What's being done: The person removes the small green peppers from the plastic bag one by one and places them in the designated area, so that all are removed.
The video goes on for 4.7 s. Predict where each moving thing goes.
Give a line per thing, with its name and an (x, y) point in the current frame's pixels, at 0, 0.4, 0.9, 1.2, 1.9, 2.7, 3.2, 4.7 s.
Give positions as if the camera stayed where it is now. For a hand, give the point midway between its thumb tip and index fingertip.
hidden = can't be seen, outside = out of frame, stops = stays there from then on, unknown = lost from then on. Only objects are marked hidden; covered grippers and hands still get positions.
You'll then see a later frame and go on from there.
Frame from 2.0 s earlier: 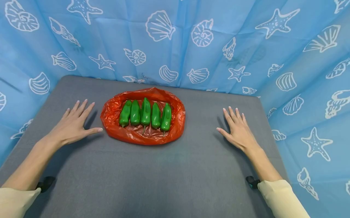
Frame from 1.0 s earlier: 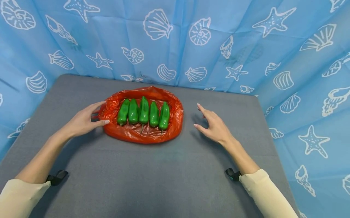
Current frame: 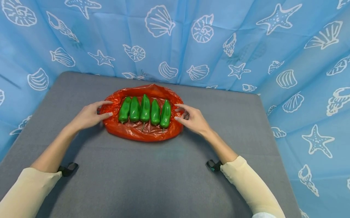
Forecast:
small green pepper: (166, 114) (166, 114) (166, 114) (166, 114) (165, 112) (170, 101) (181, 98) (206, 96)
right hand: (178, 112) (174, 112) (169, 114) (167, 115) (164, 116) (170, 105) (182, 102) (207, 99)

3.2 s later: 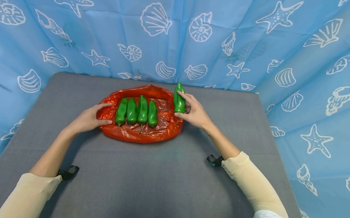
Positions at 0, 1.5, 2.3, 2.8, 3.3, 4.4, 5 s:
small green pepper: (179, 99) (205, 96) stops
right hand: (180, 103) (205, 99) (206, 99) (206, 98) (207, 98) (191, 100) (181, 105)

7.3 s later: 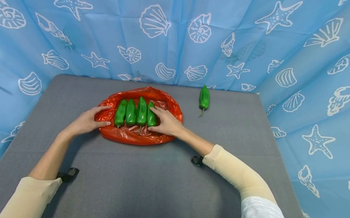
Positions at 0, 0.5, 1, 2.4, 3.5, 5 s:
small green pepper: (151, 116) (151, 115) (153, 114) (162, 109) (178, 104) (209, 95)
right hand: (152, 118) (151, 116) (154, 114) (162, 108) (179, 103) (212, 96)

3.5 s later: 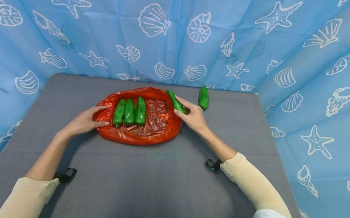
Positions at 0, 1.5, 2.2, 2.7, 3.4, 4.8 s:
small green pepper: (177, 104) (209, 95) (215, 97) (213, 98) stops
right hand: (178, 103) (212, 96) (217, 97) (216, 99) (215, 98) (197, 101)

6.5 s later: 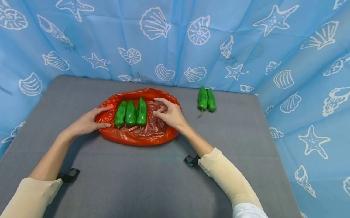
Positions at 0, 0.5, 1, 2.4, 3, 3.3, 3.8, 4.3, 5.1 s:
small green pepper: (142, 113) (142, 113) (142, 113) (144, 110) (149, 105) (152, 103) (164, 100) (176, 97) (198, 95)
right hand: (157, 106) (151, 109) (145, 110) (143, 113) (149, 108) (153, 107) (165, 103) (176, 100) (199, 98)

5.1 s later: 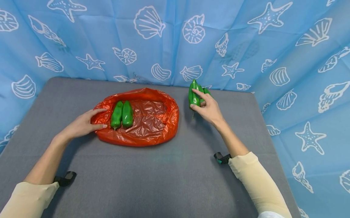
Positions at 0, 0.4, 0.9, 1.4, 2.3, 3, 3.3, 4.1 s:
small green pepper: (195, 94) (205, 93) (215, 91) (219, 93) (216, 98) stops
right hand: (195, 97) (206, 95) (216, 94) (221, 94) (219, 99) (220, 98) (222, 97) (214, 94)

